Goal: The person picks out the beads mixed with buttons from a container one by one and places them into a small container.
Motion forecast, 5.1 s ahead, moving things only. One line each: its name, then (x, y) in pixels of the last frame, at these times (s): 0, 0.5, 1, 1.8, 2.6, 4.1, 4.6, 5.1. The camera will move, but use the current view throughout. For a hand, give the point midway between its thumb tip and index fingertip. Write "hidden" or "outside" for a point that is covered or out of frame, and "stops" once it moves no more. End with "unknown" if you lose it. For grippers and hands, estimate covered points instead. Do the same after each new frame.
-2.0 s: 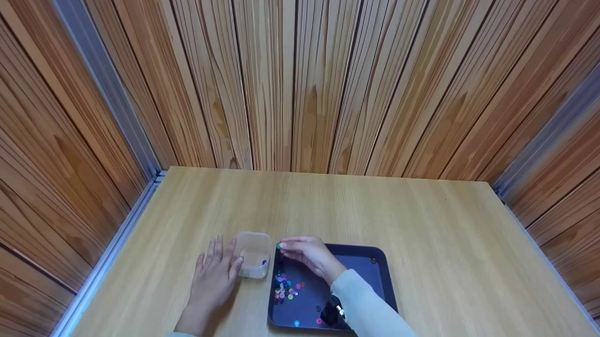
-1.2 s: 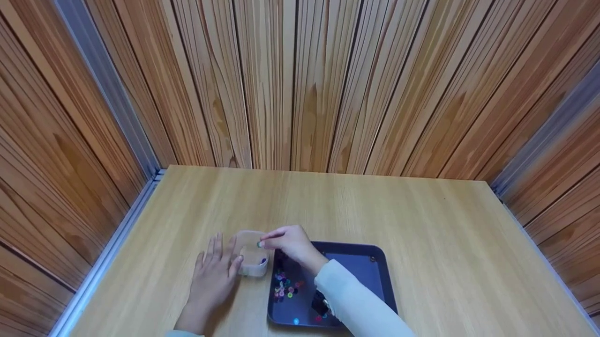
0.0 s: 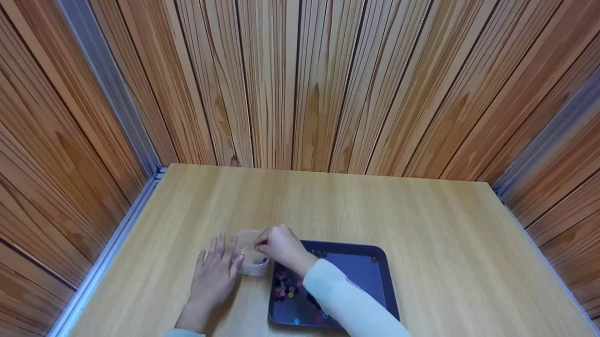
brown bead: hidden hidden hidden hidden hidden (281, 248) (270, 241) (258, 241)
right hand: (258, 247) (265, 241) (276, 239) (291, 248) (290, 255) (286, 248) (277, 240) (263, 242)

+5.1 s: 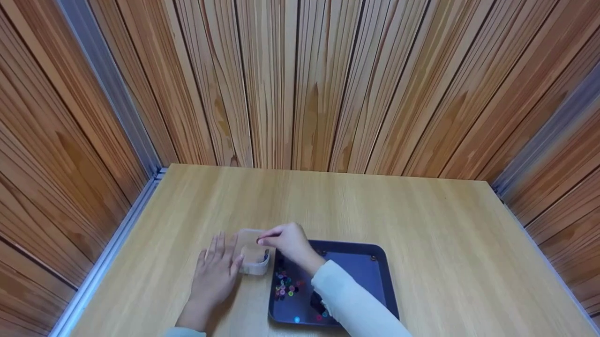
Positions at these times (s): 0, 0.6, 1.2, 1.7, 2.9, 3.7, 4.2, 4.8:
brown bead: (258, 241) (257, 248) (260, 259) stops
dark gray-green bead: hidden hidden hidden hidden (280, 258) (281, 242) (279, 234) (261, 238)
right hand: (263, 241) (259, 247) (282, 239) (289, 243) (284, 257) (289, 240) (287, 233) (264, 237)

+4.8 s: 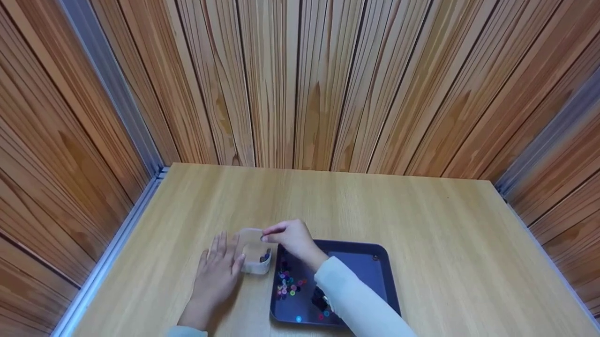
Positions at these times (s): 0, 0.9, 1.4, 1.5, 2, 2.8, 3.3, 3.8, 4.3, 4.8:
dark gray-green bead: (263, 238) (246, 249) stops
dark green bead: hidden hidden hidden hidden hidden hidden (282, 271) (283, 261) (283, 241) (267, 239)
right hand: (266, 236) (270, 236) (290, 238) (290, 241) (291, 248) (286, 266) (285, 268) (286, 258) (290, 239) (273, 236)

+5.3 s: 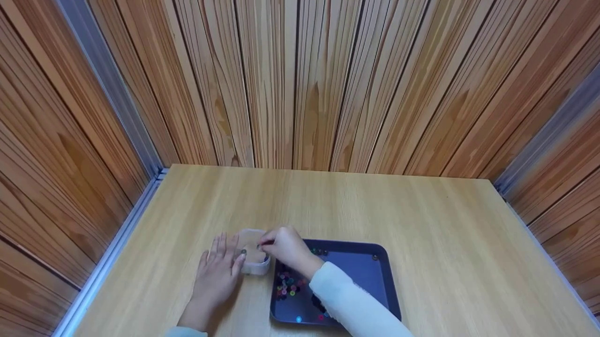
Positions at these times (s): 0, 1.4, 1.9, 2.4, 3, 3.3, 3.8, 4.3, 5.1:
green bead: hidden hidden hidden hidden (288, 283) (286, 274) (289, 250) (274, 239) (260, 244)
right hand: (262, 247) (289, 258) (291, 272) (292, 280) (291, 282) (290, 270) (295, 246) (279, 236) (265, 244)

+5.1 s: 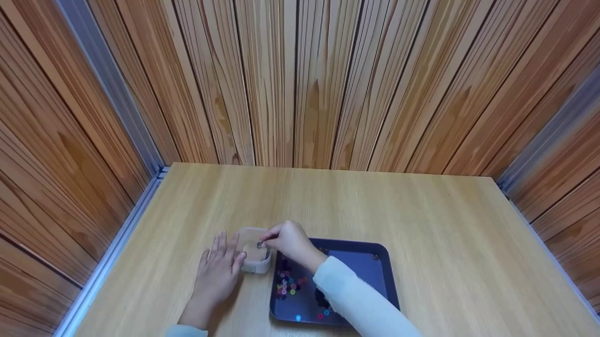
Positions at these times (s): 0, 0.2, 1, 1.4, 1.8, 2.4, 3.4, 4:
green bead: (261, 242) (260, 243) (248, 255) stops
right hand: (266, 243) (264, 244) (290, 235) (306, 235) (316, 240) (319, 246) (315, 252) (313, 256)

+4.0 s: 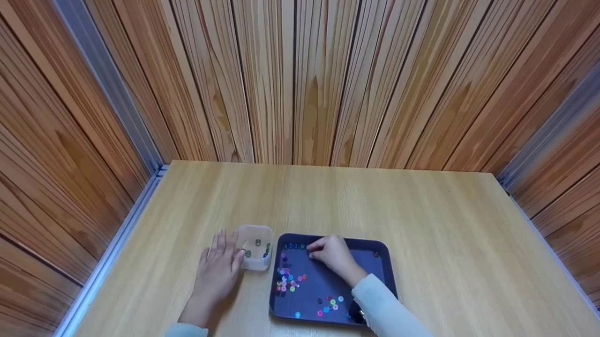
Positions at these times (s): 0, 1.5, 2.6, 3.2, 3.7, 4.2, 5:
green bead: (308, 253) (277, 233) (261, 244) stops
right hand: (312, 253) (284, 230) (264, 244) (300, 229) (330, 234) (333, 242) (331, 247)

